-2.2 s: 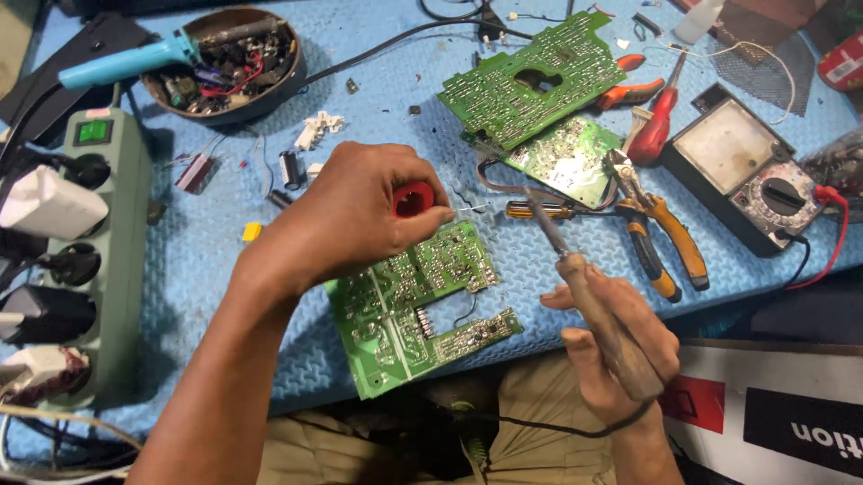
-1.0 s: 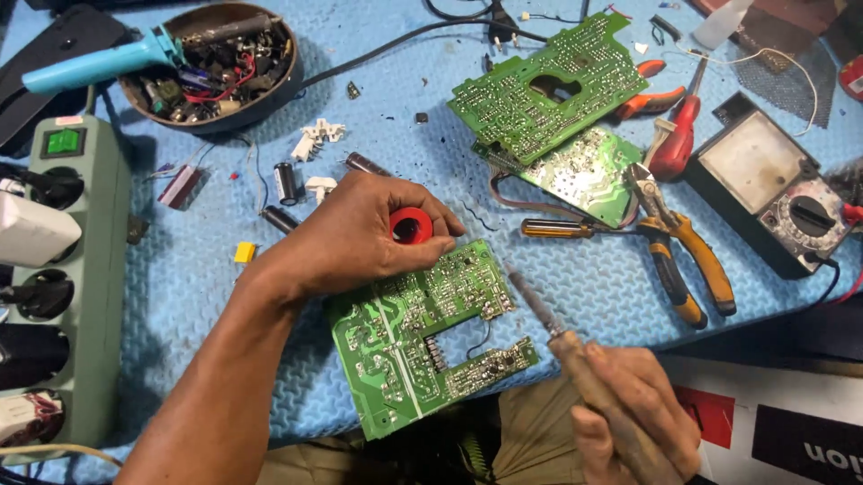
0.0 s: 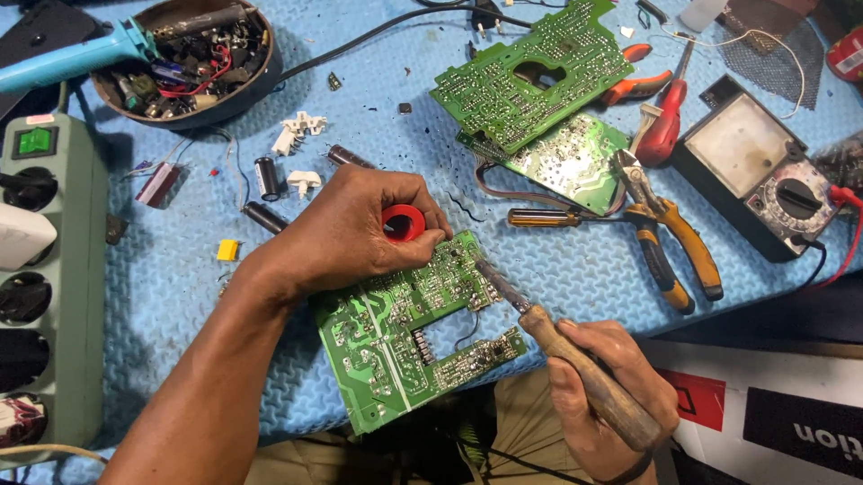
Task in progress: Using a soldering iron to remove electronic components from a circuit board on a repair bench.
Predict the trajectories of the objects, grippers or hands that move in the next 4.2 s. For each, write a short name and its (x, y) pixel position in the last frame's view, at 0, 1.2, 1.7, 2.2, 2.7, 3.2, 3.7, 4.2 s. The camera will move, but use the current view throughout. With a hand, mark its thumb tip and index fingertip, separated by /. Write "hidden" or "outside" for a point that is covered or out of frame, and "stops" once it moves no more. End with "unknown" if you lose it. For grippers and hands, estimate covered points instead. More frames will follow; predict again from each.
wooden-handled soldering iron: (560, 350) (547, 340) (548, 339) (550, 336) (550, 337) (545, 341) stops
right hand: (558, 359)/(569, 330) (541, 352)/(557, 332) (538, 352)/(551, 329) (552, 348)/(558, 318) (551, 347)/(555, 322) (541, 353)/(556, 333) (534, 349)/(549, 331) (531, 354)/(543, 333)

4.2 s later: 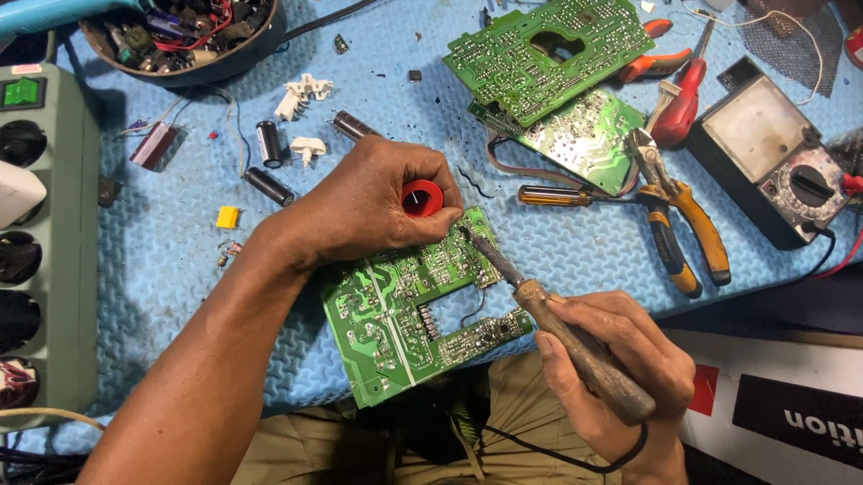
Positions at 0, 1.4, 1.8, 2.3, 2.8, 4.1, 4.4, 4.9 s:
wooden-handled soldering iron: (553, 321) (554, 319) (553, 317) (557, 327) (545, 330) (491, 348) stops
red solder spool: (421, 199) (412, 183) (411, 183) (408, 188) stops
right hand: (540, 333)/(553, 313) (543, 331)/(559, 311) (545, 327)/(561, 309) (550, 338)/(568, 318) (536, 340)/(553, 325) (467, 366)/(493, 338) stops

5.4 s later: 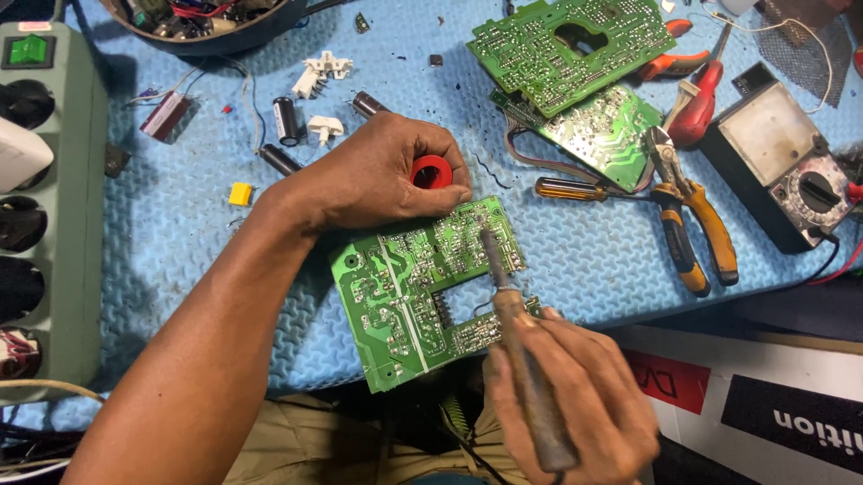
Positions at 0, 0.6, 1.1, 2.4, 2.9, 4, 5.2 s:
wooden-handled soldering iron: (518, 337) (513, 334) (513, 333) (539, 330) (531, 329) (539, 326) (548, 322)
right hand: (495, 346)/(521, 336) (491, 350)/(517, 325) (488, 351)/(516, 323) (525, 342)/(541, 324) (516, 347)/(537, 321) (524, 344)/(545, 321) (535, 336)/(556, 319)

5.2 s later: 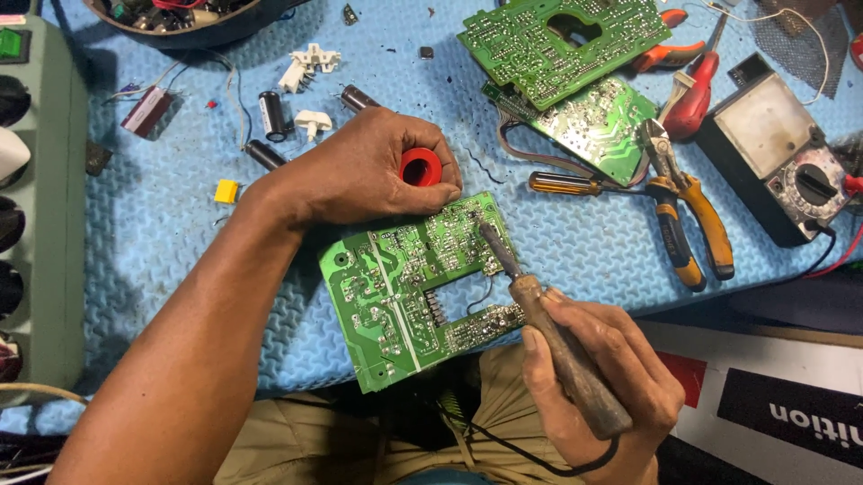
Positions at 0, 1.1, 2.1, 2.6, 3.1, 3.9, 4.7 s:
wooden-handled soldering iron: (542, 317) (524, 326) (544, 317) (544, 326) (524, 328) (560, 324) (553, 312)
right hand: (529, 332)/(551, 314) (508, 343)/(529, 319) (530, 330)/(551, 312) (534, 338)/(552, 320) (508, 338)/(529, 323) (549, 334)/(568, 319) (540, 322)/(561, 308)

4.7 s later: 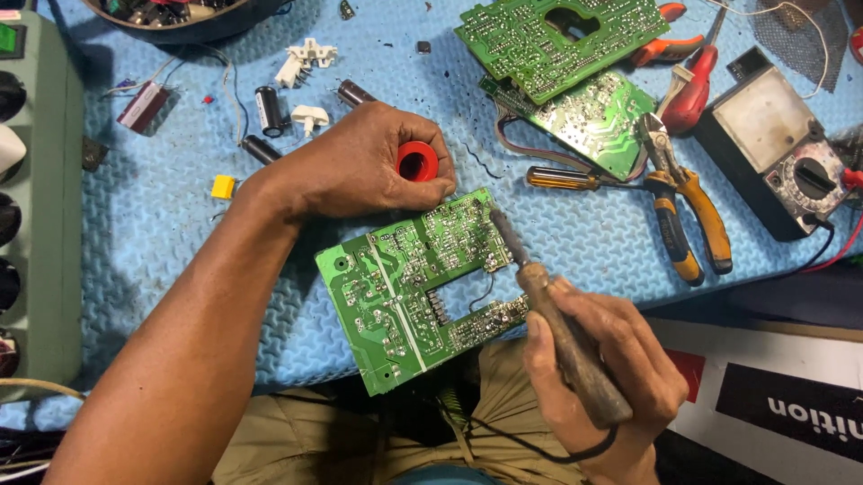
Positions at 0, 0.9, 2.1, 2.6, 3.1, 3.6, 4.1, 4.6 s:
wooden-handled soldering iron: (549, 307) (576, 306) (621, 306) (569, 311) (549, 311) (612, 303) (551, 311) (541, 322)
green circuit board with rectangular notch: (419, 284) (421, 285) (456, 295) (435, 287) (440, 283) (438, 295) (429, 285) (421, 280)
left hand: (449, 195)/(452, 187) (449, 196)/(452, 186) (445, 345)/(432, 316) (477, 366)/(461, 334) (482, 342)/(474, 337) (478, 363)/(466, 345) (471, 360)/(465, 347) (454, 354)/(446, 341)
right hand: (536, 317)/(557, 302) (565, 317)/(588, 305) (567, 334)/(617, 319) (533, 333)/(563, 324) (538, 345)/(543, 330) (569, 317)/(607, 320) (516, 324)/(543, 330) (505, 336)/(533, 347)

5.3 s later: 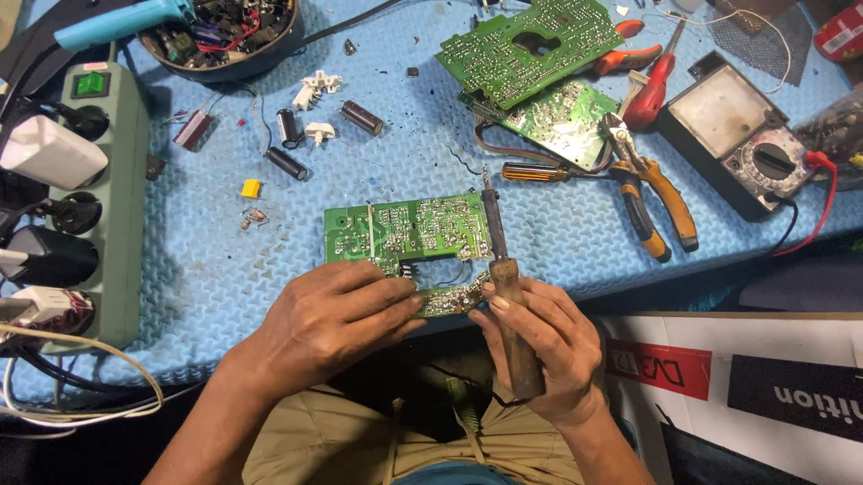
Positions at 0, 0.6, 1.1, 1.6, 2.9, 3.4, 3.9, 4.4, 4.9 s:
wooden-handled soldering iron: (508, 287) (523, 256) (516, 276) (527, 284) (516, 210) (542, 223) (516, 322) (507, 345) (493, 345)
red solder spool: hidden hidden hidden hidden hidden (304, 262) (345, 331) (398, 419) (403, 402)
green circuit board with rectangular notch: (402, 256) (399, 252) (400, 253) (399, 251) (400, 250) (417, 217) (406, 221) stops
small circuit board fragment: (481, 282) (477, 281) (476, 294) (478, 291) (566, 132) stops
left hand: (422, 321)/(416, 303) (418, 320)/(415, 298) (427, 318)/(419, 303) (418, 318)/(415, 299) (363, 318)/(329, 271) (363, 270)/(344, 219) (409, 372)/(430, 363) (440, 393)/(457, 388) (450, 404)/(443, 374)
right hand: (475, 312)/(495, 309) (484, 296)/(512, 271) (474, 311)/(503, 286) (469, 324)/(517, 297) (483, 252)/(508, 209) (504, 265)/(536, 227) (509, 390)/(512, 360) (476, 400)/(503, 378) (474, 379)/(480, 387)

